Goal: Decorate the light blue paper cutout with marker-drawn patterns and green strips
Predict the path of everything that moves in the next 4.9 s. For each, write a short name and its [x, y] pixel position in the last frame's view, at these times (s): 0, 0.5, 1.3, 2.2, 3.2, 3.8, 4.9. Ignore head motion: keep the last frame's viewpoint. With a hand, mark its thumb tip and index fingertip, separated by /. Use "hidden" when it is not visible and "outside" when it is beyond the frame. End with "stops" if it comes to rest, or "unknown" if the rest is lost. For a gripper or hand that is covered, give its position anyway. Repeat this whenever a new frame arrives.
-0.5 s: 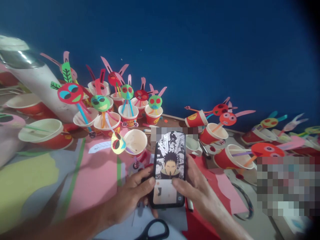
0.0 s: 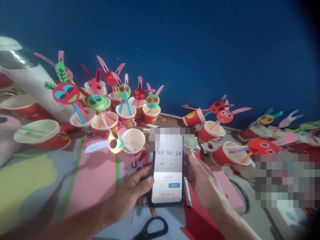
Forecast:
black smartphone: [168, 167] [168, 167] [168, 167] [169, 167] [171, 167] [181, 140] hidden
left hand: [154, 178]/[161, 168] [156, 177]/[162, 167] [157, 177]/[164, 168] [157, 178]/[163, 167] [159, 179]/[165, 173] [155, 166]/[158, 162] [154, 165]/[158, 172]
right hand: [189, 154]/[176, 152] [184, 157]/[176, 149] [173, 173]/[175, 148] [181, 164]/[179, 146] [189, 156]/[174, 149] [196, 128]/[187, 127] unknown

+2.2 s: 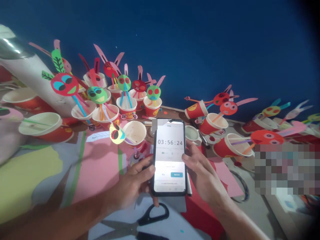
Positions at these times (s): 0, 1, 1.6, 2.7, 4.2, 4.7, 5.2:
black smartphone: [170, 157] [172, 158] [182, 132] hidden [175, 104] stops
white marker with black tip: [189, 185] [189, 185] [189, 185] [189, 185] [189, 185] [189, 185] [185, 174]
left hand: [158, 168]/[164, 158] [160, 168]/[166, 163] [156, 156]/[159, 153] [155, 155]/[159, 163] unknown
right hand: [182, 155]/[180, 137] [190, 147]/[175, 141] [198, 119]/[188, 118] unknown

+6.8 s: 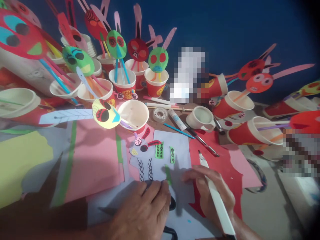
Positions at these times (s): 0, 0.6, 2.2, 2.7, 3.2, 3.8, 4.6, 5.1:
white marker with black tip: [216, 197] [186, 197] hidden [205, 193] [186, 190] [179, 193] [216, 200] [193, 188]
small light blue paper cutout: hidden hidden [174, 201] [175, 192] hidden hidden hidden hidden
left hand: [166, 209]/[168, 194] [166, 218]/[169, 199] [170, 198]/[168, 203] [171, 186]/[163, 197] unknown
right hand: [195, 179]/[191, 171] [176, 187]/[171, 185] unknown

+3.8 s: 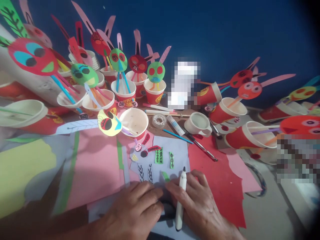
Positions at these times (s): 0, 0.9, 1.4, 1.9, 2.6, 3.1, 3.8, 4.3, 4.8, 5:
white marker with black tip: [181, 199] [219, 204] [198, 191] [206, 197] [195, 204] [187, 198] [208, 196] [204, 196] [187, 197] [185, 197]
left hand: [160, 212]/[166, 212] [168, 201]/[170, 189] unknown
right hand: [176, 190]/[165, 187] [206, 199]/[190, 185] [186, 193]/[185, 179] [189, 189]/[192, 185] [183, 198]/[176, 192] [179, 197]/[178, 194] [197, 199]/[186, 180] [191, 194]/[185, 181] [189, 204]/[175, 196] [186, 204]/[175, 197]

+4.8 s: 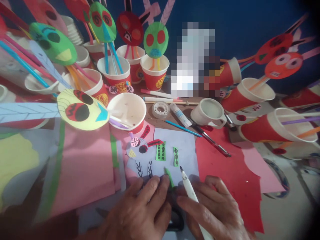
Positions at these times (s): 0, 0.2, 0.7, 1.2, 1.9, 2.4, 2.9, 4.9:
white marker with black tip: [195, 205] [193, 204] [190, 200] [195, 206] [232, 195] [223, 214] [216, 214] [211, 186]
left hand: [166, 208]/[168, 203] [166, 207]/[167, 202] [165, 206]/[165, 200] [165, 212]/[169, 203] [168, 216]/[173, 200] [166, 211]/[172, 199] [165, 203]/[170, 198] [165, 200]/[167, 194]
right hand: [199, 215]/[181, 203] [195, 213]/[180, 204] [191, 208]/[176, 200] [192, 207]/[178, 199] [227, 192]/[207, 183] [198, 197]/[197, 202] [195, 198]/[195, 202] [207, 172]/[189, 163]

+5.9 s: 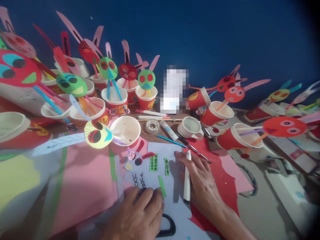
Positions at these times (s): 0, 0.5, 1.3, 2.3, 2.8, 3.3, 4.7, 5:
white marker with black tip: [187, 175] [214, 207] [201, 206] [201, 206] [196, 202] [192, 203] [178, 207] [179, 207]
left hand: [161, 214]/[163, 202] [162, 214]/[161, 206] [163, 221]/[163, 205] [165, 217]/[162, 206] [161, 216]/[162, 207] [163, 218]/[161, 205] unknown
right hand: [187, 171]/[176, 160] [202, 205]/[181, 183] [179, 201]/[180, 201] [180, 198]/[180, 201] [181, 197]/[176, 188] [183, 200]/[173, 198] [172, 200]/[164, 199] [173, 199]/[165, 198]

